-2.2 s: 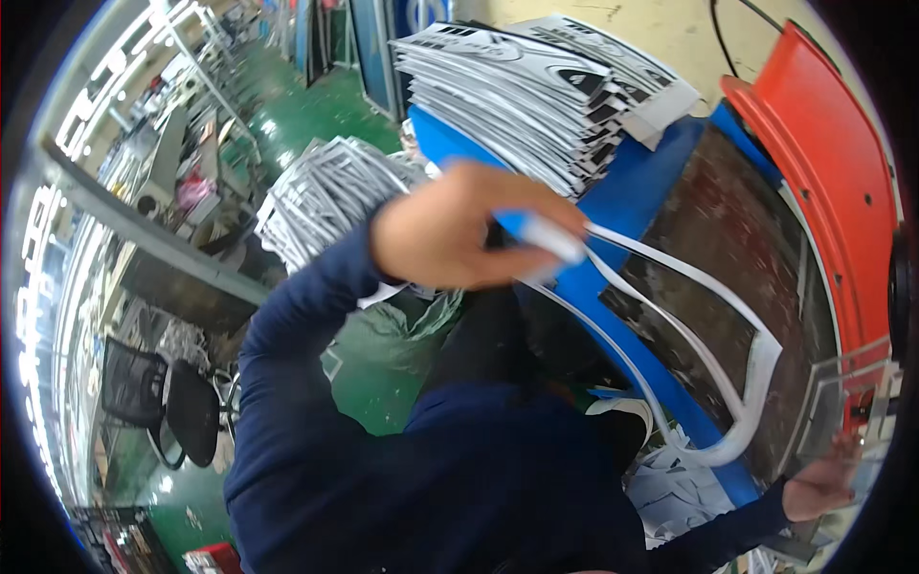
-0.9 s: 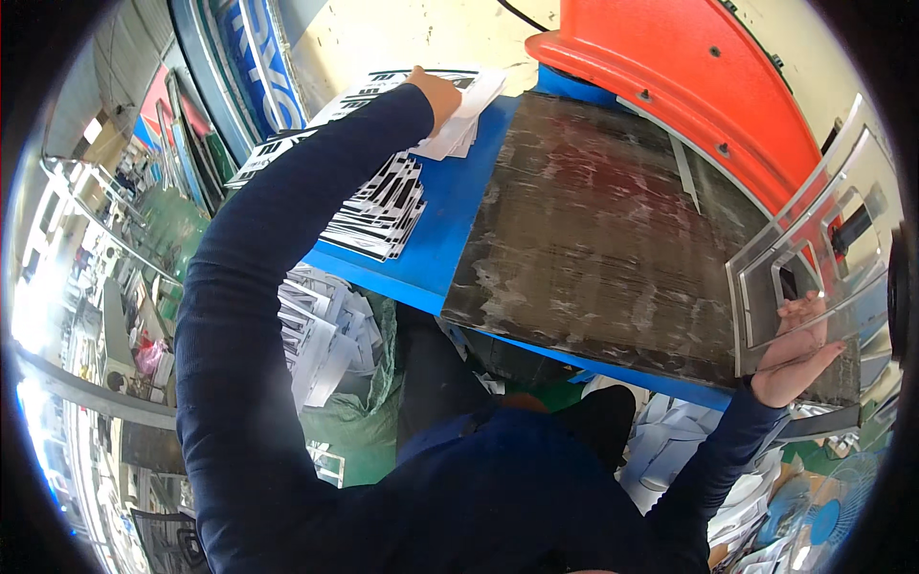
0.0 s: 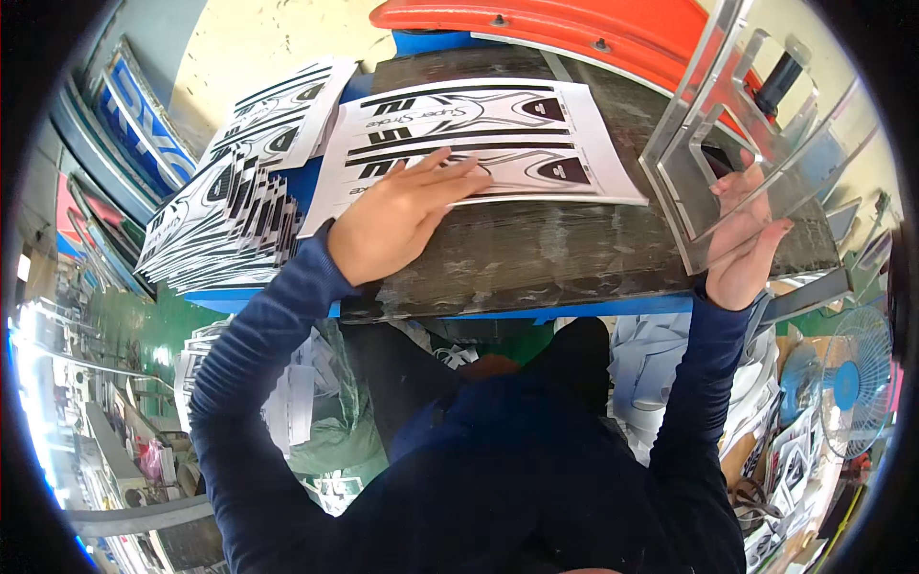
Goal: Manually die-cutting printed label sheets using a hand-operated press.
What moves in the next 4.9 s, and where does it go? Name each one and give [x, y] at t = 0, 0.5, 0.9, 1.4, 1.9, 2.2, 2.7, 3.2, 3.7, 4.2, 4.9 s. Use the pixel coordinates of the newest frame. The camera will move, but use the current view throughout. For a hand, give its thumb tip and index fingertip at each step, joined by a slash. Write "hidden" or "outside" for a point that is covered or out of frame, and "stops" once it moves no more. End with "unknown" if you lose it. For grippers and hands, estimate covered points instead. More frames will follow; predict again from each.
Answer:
clear acrylic cutting die: [747, 136] [778, 113] [584, 124] [482, 202] [476, 212] [490, 214] [519, 230] [535, 223] [530, 224] [525, 225] [489, 217]
white-bordered printed label sheet: [471, 146] [509, 186] stops
left hand: [437, 202]/[485, 168] [514, 267]/[570, 227] [393, 243]/[381, 166] [398, 308]/[364, 198] [384, 317]/[366, 213] unknown
right hand: [797, 228]/[740, 156] [811, 220]/[781, 160] [681, 242]/[705, 171] [594, 286]/[597, 213] [589, 299]/[592, 226] [586, 299]/[586, 226] [643, 292]/[665, 168] [637, 301]/[652, 175] unknown

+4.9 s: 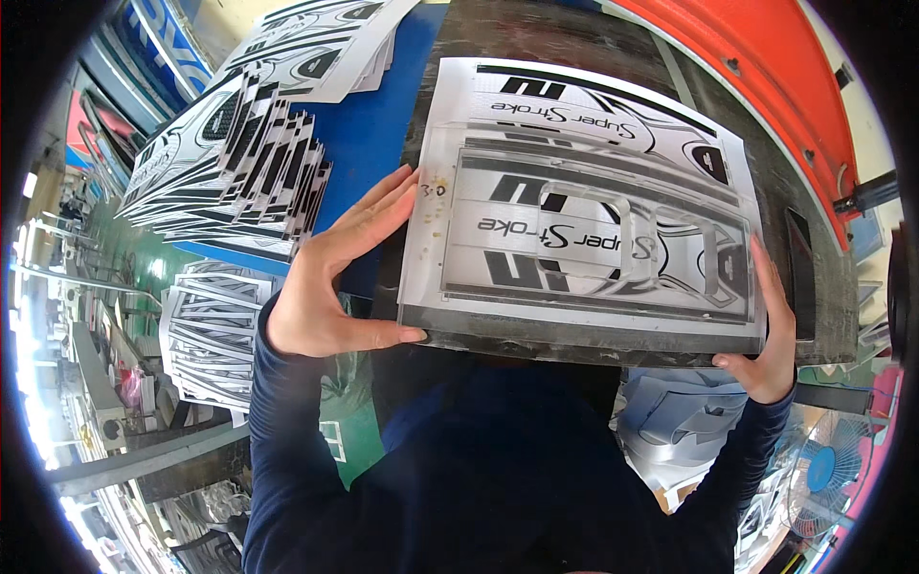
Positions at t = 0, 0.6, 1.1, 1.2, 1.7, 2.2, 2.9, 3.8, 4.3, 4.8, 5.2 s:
clear acrylic cutting die: [589, 241] [608, 250] stops
red press swing arm: [768, 79] [768, 79] [731, 26] [736, 26] [736, 46] [795, 311] [638, 166] [636, 138] [713, 95] [721, 32] outside
left hand: [408, 336]/[420, 189] [381, 344]/[353, 144] [332, 301]/[303, 125] [328, 291]/[305, 127] [473, 373]/[376, 18] unknown
right hand: [712, 356]/[756, 243] [836, 263]/[845, 206] unknown

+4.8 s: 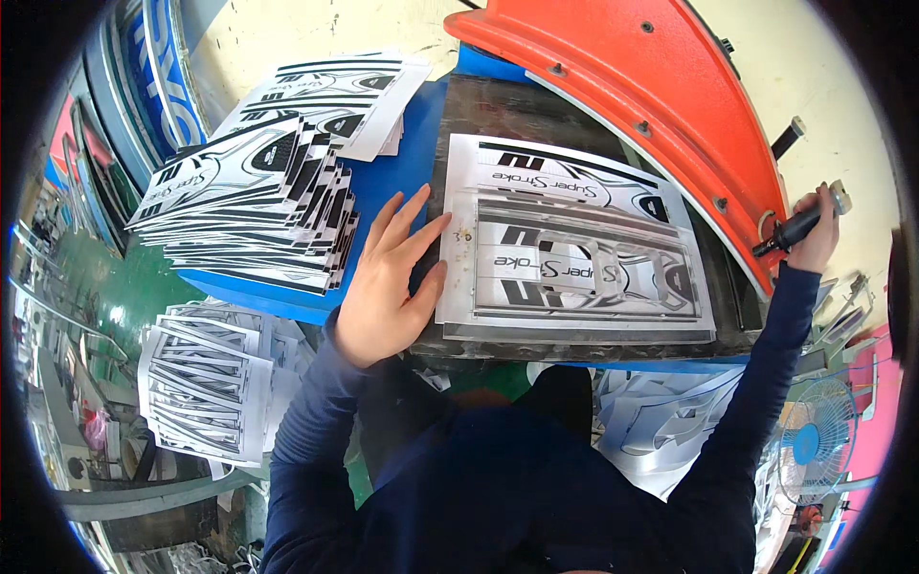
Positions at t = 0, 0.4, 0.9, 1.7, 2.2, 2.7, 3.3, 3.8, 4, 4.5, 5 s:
clear acrylic cutting die: [577, 265] [577, 265] [577, 265] [561, 251] [572, 266] [759, 222] [766, 240] [763, 251] [765, 250] [751, 221] [743, 215]
red press swing arm: [661, 100] [648, 67] [638, 57] [687, 131] stops
black-and-white SuperStroke label: hidden hidden hidden hidden hidden [581, 280] [598, 277] [603, 266] [596, 205] [181, 71] [223, 166]
left hand: [432, 271]/[446, 221] [432, 267]/[446, 215] [446, 248]/[451, 207] [442, 276]/[450, 212] [439, 299]/[446, 222] [511, 277]/[536, 222] [576, 343]/[591, 260] [565, 284]/[580, 270] [548, 208]/[550, 199] [143, 140]/[138, 109] [264, 234]/[257, 177]
right hand: [821, 187]/[818, 189] [810, 163]/[808, 170] [789, 169]/[801, 176] [627, 342]/[643, 283] [634, 349]/[658, 288] [759, 308]/[733, 254] [790, 315]/[750, 256] [785, 311]/[748, 258] [783, 309]/[747, 258] [791, 313]/[752, 258] [784, 314]/[748, 256]

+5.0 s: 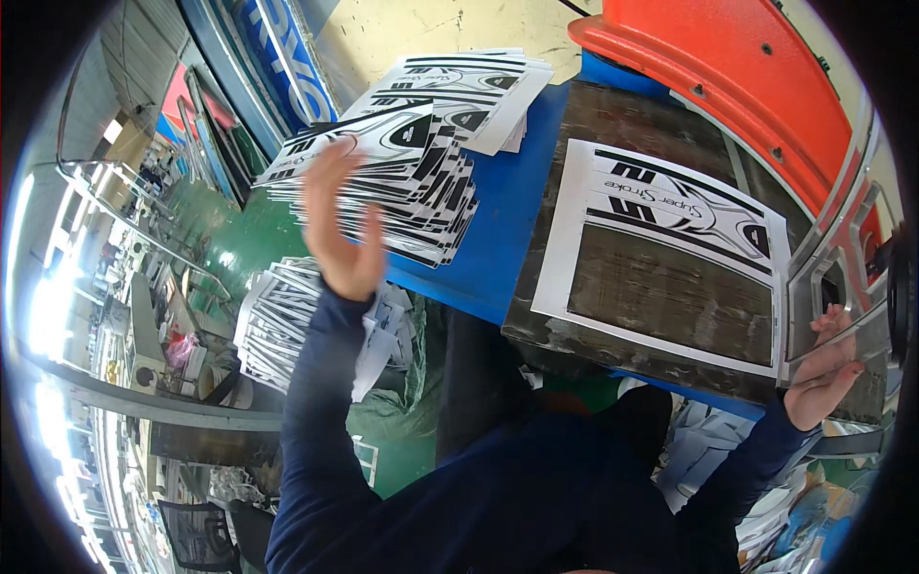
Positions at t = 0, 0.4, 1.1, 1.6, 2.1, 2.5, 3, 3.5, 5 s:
clear acrylic cutting die: [840, 258] [848, 228] [707, 233] [674, 257] [664, 259] [664, 259] [677, 271] [690, 276] [673, 269]
white-bordered printed label sheet: [672, 251] [678, 253] [670, 312] [660, 323] stops
left hand: [387, 204]/[385, 156] [666, 302]/[683, 233] [569, 291]/[569, 187] [551, 304]/[558, 203] [543, 306]/[556, 206] [545, 305]/[556, 206] [521, 301]/[546, 206] [533, 298]/[535, 202] [523, 313]/[547, 207]
right hand: [858, 378]/[839, 306] [833, 364]/[832, 312] [743, 337]/[779, 286] [703, 342]/[734, 295] [700, 348]/[729, 298] [702, 351]/[729, 294] [742, 368]/[789, 272] [736, 372]/[785, 272] [747, 370]/[784, 276]

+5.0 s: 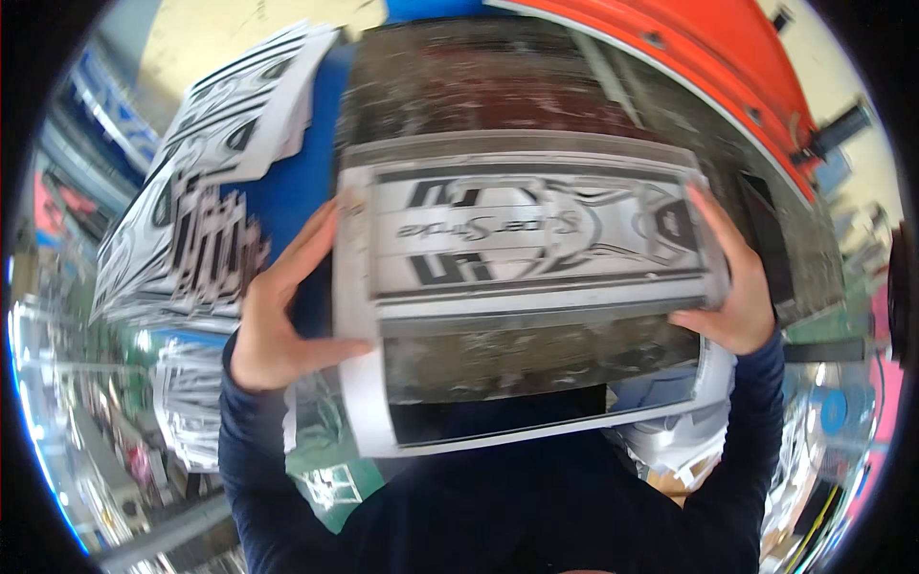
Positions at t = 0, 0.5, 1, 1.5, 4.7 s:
clear acrylic cutting die: [531, 232] [521, 229] [526, 228] [506, 240] [452, 252]
red press swing arm: [704, 50] [704, 50] [704, 50] outside hidden
left hand: [360, 350]/[338, 213] [372, 352]/[343, 212] [376, 348]/[345, 213] [363, 301]/[330, 193] [420, 331]/[308, 161]
right hand: [672, 316]/[697, 191] [686, 314]/[697, 192] [684, 311]/[698, 191] [848, 106]/[836, 100] unknown

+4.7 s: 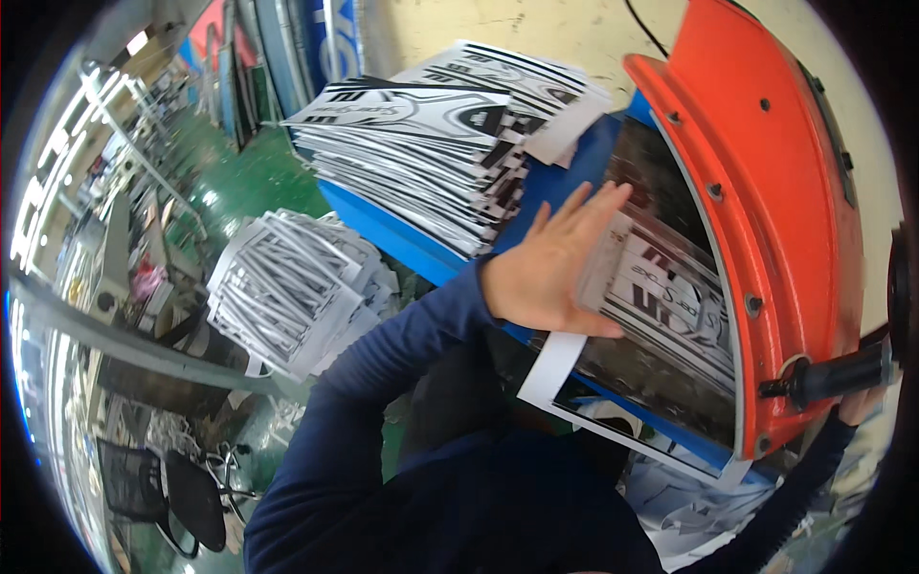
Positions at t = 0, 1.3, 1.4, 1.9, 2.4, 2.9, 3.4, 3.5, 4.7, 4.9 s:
clear acrylic cutting die: [668, 294] [692, 307] [684, 306] [686, 297] [815, 312] [831, 345] [824, 351] [825, 351] [825, 322] [830, 321]
white-bordered printed label sheet: [649, 342] [649, 342] [649, 342] [649, 342] [649, 342] [657, 370] [654, 365] [655, 353] stops
black-and-white SuperStroke label: hidden hidden hidden hidden [693, 317] [696, 321] [701, 324] [700, 322] [406, 115] [412, 119]
left hand: [606, 333]/[621, 190] [585, 338]/[609, 204] [585, 339]/[609, 204] [588, 340]/[610, 199] [603, 318]/[634, 208] [669, 365]/[703, 307] [686, 357]/[713, 338] [684, 357]/[710, 342] [362, 114]/[377, 99] [442, 84]/[448, 70]

